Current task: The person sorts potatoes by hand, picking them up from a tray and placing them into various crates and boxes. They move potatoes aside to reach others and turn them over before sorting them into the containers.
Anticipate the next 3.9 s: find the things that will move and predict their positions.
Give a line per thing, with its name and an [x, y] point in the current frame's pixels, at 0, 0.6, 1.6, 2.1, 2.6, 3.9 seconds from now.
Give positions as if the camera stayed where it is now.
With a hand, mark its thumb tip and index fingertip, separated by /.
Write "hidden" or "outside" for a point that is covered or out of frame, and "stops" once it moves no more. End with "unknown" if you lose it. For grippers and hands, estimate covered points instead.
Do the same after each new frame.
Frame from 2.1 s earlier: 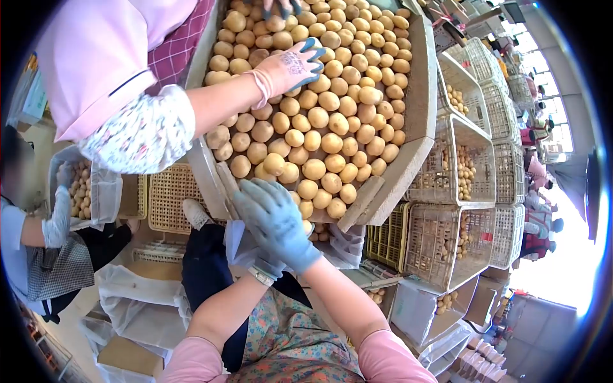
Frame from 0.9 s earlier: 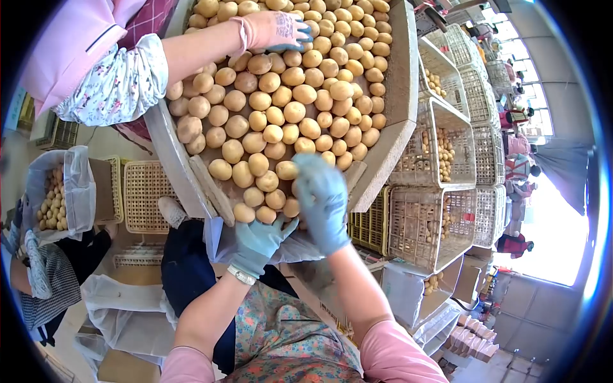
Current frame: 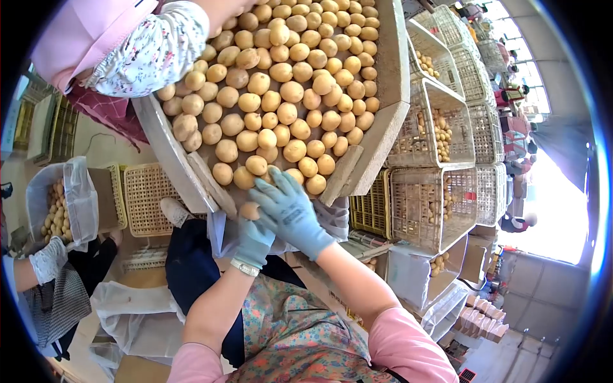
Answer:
large yellow potato: hidden hidden [269, 188] [279, 216] [416, 198] hidden
left hand: [253, 208]/[260, 191] [243, 200]/[268, 186] [248, 201]/[272, 190] [260, 211]/[272, 201] [247, 199]/[276, 186] [247, 196]/[273, 185]
right hand: [263, 209]/[252, 183] [301, 190]/[299, 171] [267, 202]/[267, 177] [280, 230]/[278, 208] [427, 207]/[415, 200] [362, 199]/[356, 183]

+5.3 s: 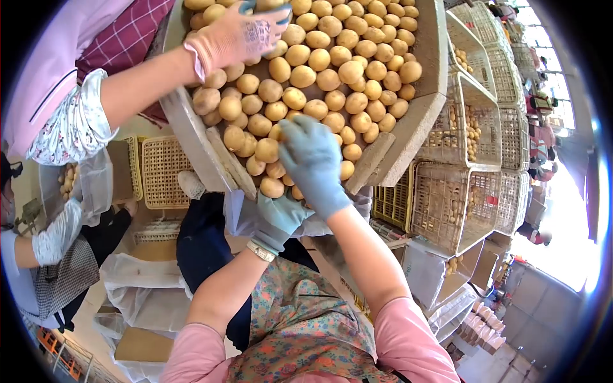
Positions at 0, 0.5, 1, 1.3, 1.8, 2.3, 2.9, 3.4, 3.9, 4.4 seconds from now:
yellow potato: hidden hidden hidden hidden hidden hidden [272, 165] [272, 165] [283, 186] [283, 188]
left hand: [263, 177]/[293, 161] [267, 180]/[293, 167] [317, 197]/[315, 161] [275, 190]/[299, 165] [275, 185]/[302, 165] [266, 177]/[297, 163] [266, 178]/[296, 163] [261, 189]/[272, 176] [263, 176]/[293, 163] [272, 183]/[296, 165]
right hand: [288, 147]/[290, 130] [280, 147]/[279, 132] [467, 198]/[459, 181] [361, 148]/[357, 137] [349, 138]/[350, 127] [402, 180]/[386, 177] [379, 188]/[376, 157] [293, 127]/[300, 98] [344, 141]/[335, 139] [342, 106]/[349, 86]

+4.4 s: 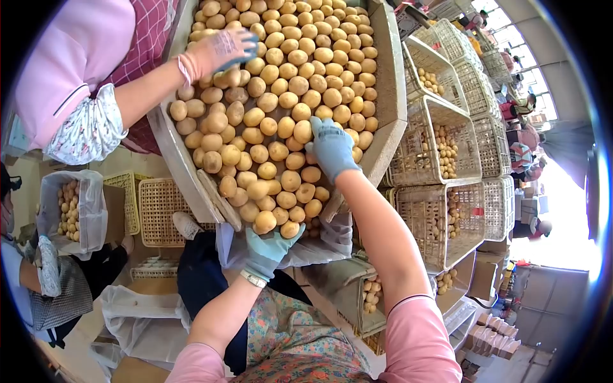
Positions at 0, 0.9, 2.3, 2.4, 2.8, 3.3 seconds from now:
large yellow potato: hidden hidden [304, 202] [301, 201] [284, 227] [314, 252]
left hand: [257, 218]/[276, 200] [249, 213]/[275, 202] [252, 214]/[282, 208] [248, 214]/[284, 207] [278, 228]/[287, 216] [255, 226]/[264, 210]
right hand: [311, 145]/[316, 126] [320, 128]/[330, 113] [323, 193]/[287, 207] [319, 194]/[286, 206] [277, 241]/[291, 201] [314, 261]/[310, 241]

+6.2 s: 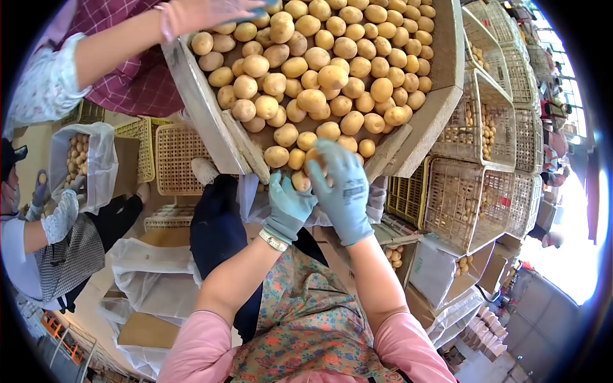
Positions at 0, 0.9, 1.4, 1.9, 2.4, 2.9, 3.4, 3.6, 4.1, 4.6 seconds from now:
large yellow potato: [315, 161] [313, 193] [450, 247] hidden hidden hidden hidden hidden hidden hidden
left hand: [286, 173]/[298, 156] [280, 164]/[299, 171] [277, 160]/[309, 149] [320, 185]/[311, 167] [275, 161]/[306, 145] [274, 169]/[291, 158] [274, 168]/[295, 154] [275, 168]/[294, 156] [276, 167]/[297, 155] [276, 167]/[302, 154]
right hand: [310, 168]/[321, 144] [338, 182]/[307, 170] [452, 244]/[445, 234] [296, 161]/[305, 127] [305, 180]/[296, 162] [318, 179]/[313, 156] [296, 173]/[302, 133] [324, 189]/[323, 152] [340, 172]/[339, 144] [335, 169]/[352, 141]

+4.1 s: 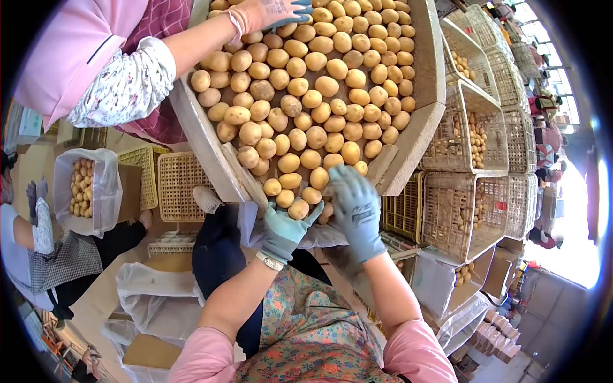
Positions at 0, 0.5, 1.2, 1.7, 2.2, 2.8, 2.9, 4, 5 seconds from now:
round yellow potato: hidden [337, 183] [391, 269] hidden hidden hidden hidden hidden hidden
large yellow potato: hidden hidden [298, 150] [298, 150] [298, 199] [312, 240] [315, 257] hidden hidden
left hand: [273, 194]/[292, 181] [274, 193]/[297, 180] [271, 193]/[298, 179] [271, 199]/[295, 183] [268, 199]/[295, 188] [272, 198]/[305, 186] [273, 193]/[304, 182] [273, 192]/[299, 179] [272, 192]/[294, 179]
right hand: [332, 195]/[329, 169] [327, 193]/[341, 165] [386, 267]/[394, 253] [325, 235]/[329, 219] [292, 213]/[304, 182] [344, 228]/[307, 223] [347, 236]/[309, 236] [344, 193]/[342, 172] [347, 141]/[358, 112]

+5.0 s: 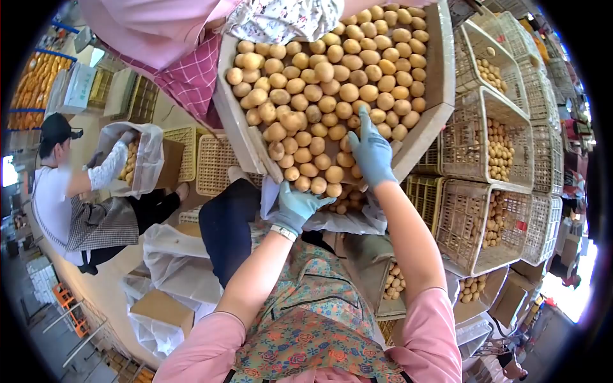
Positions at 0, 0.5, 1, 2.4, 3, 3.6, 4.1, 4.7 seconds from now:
right hand: [354, 133]/[365, 108] [407, 145]/[397, 127] [312, 187]/[305, 163] [296, 179]/[289, 155] [288, 173]/[286, 165] [392, 262]/[395, 250] [343, 165]/[342, 152] [326, 206]/[339, 184]

